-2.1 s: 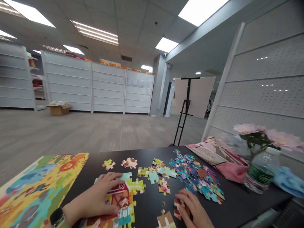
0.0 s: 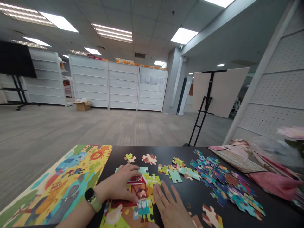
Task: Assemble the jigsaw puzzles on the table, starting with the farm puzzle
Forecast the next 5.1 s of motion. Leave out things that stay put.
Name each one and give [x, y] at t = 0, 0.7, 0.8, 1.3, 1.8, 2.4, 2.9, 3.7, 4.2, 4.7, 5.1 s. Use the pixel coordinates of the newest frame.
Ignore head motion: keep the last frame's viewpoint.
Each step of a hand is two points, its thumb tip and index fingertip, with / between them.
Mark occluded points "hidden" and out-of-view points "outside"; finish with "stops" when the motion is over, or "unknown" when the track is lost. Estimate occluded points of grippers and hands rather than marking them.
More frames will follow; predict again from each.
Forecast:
cow face puzzle piece: hidden [158, 197] [157, 195] [156, 188] stops
green puzzle piece with sheep: [163, 169] [163, 169] [163, 169] [163, 169] [163, 169] [163, 169] [166, 167] [164, 176] [165, 186] stops
left hand: [138, 205]/[143, 177] [138, 206]/[143, 177] [137, 206]/[143, 177] [138, 205]/[143, 177] [138, 205]/[143, 177] [138, 206]/[143, 177] [137, 207]/[142, 177] [129, 203]/[138, 174] [124, 196]/[135, 172] stops
right hand: [152, 214]/[153, 183] [150, 211]/[152, 178] [149, 212]/[150, 184] [166, 187]/[163, 163] [154, 219]/[148, 190] [168, 182]/[160, 167] [167, 166]/[162, 160] [166, 168]/[169, 169] [182, 163]/[178, 164] [184, 175]/[178, 175] [183, 176]/[172, 166]

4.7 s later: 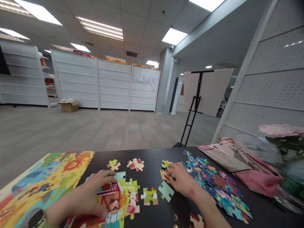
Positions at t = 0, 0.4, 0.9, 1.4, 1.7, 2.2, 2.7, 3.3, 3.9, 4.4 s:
green puzzle piece with sheep: [150, 196] [150, 196] [150, 196] [152, 204] [153, 212] stops
light blue sky puzzle piece: [166, 191] [166, 191] [165, 194] [166, 206] [169, 189] [166, 194] [166, 194] hidden hidden hidden
green meadow puzzle piece: [166, 164] [166, 164] [166, 164] [166, 164] [166, 164] [164, 165] [159, 173] [147, 178] [142, 185] [141, 185]
left hand: [99, 216]/[117, 183] [101, 218]/[117, 183] [103, 219]/[117, 184] [101, 220]/[118, 183] [111, 197]/[117, 187] stops
right hand: [172, 180]/[165, 180] [171, 181]/[160, 171] [172, 199]/[163, 191] [165, 200]/[153, 200] [172, 183]/[162, 176] [168, 171]/[164, 165] [165, 171]/[157, 161] [151, 184]/[149, 184] [150, 190]/[145, 187] [152, 184]/[142, 176]

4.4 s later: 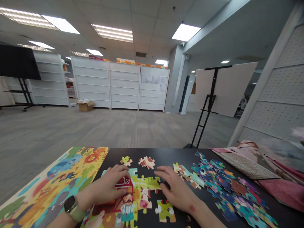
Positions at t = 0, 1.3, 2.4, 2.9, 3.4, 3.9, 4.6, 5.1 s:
green puzzle piece with sheep: [165, 210] [162, 189] [157, 180] stops
light blue sky puzzle piece: hidden hidden [175, 200] [167, 191] [159, 183] [152, 176] stops
green meadow puzzle piece: [153, 182] [145, 181] stops
left hand: [126, 191]/[131, 182] [118, 192]/[127, 178] [119, 188]/[126, 178] [120, 188]/[126, 178] [119, 191]/[126, 178] [120, 199]/[128, 183] stops
right hand: [164, 183]/[154, 174] [172, 194]/[157, 186] [184, 214]/[175, 204] unknown

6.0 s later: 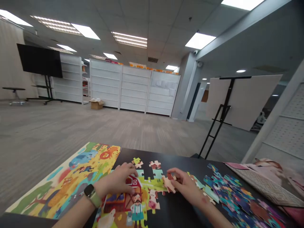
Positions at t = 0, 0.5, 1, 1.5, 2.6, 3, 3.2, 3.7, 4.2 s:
cow belly puzzle piece: [169, 184] [171, 219] [171, 225] outside stops
brown-spotted cow back puzzle piece: [155, 165] [155, 165] [155, 165] [155, 165] [166, 189] [171, 196] [170, 196] [162, 198] [163, 199]
right hand: [169, 180]/[167, 175] [173, 213]/[168, 208] [172, 219]/[169, 213] [165, 170]/[160, 167] [168, 189]/[165, 182] [168, 193]/[167, 184] [168, 190]/[168, 182] [168, 196]/[168, 197] [168, 197]/[164, 202]

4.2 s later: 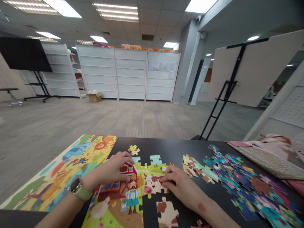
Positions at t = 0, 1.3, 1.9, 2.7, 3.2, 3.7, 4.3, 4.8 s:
cow belly puzzle piece: [167, 213] [168, 212] [167, 205] stops
yellow-green puzzle piece with white fence: hidden hidden hidden hidden [189, 160] [188, 160] [180, 156] [159, 184]
right hand: [164, 182]/[160, 186] [175, 222]/[173, 207] [172, 222]/[170, 199] [180, 198]/[165, 196] [179, 195]/[166, 195] [194, 164]/[186, 152] [183, 163]/[178, 154] [166, 197]/[156, 172]

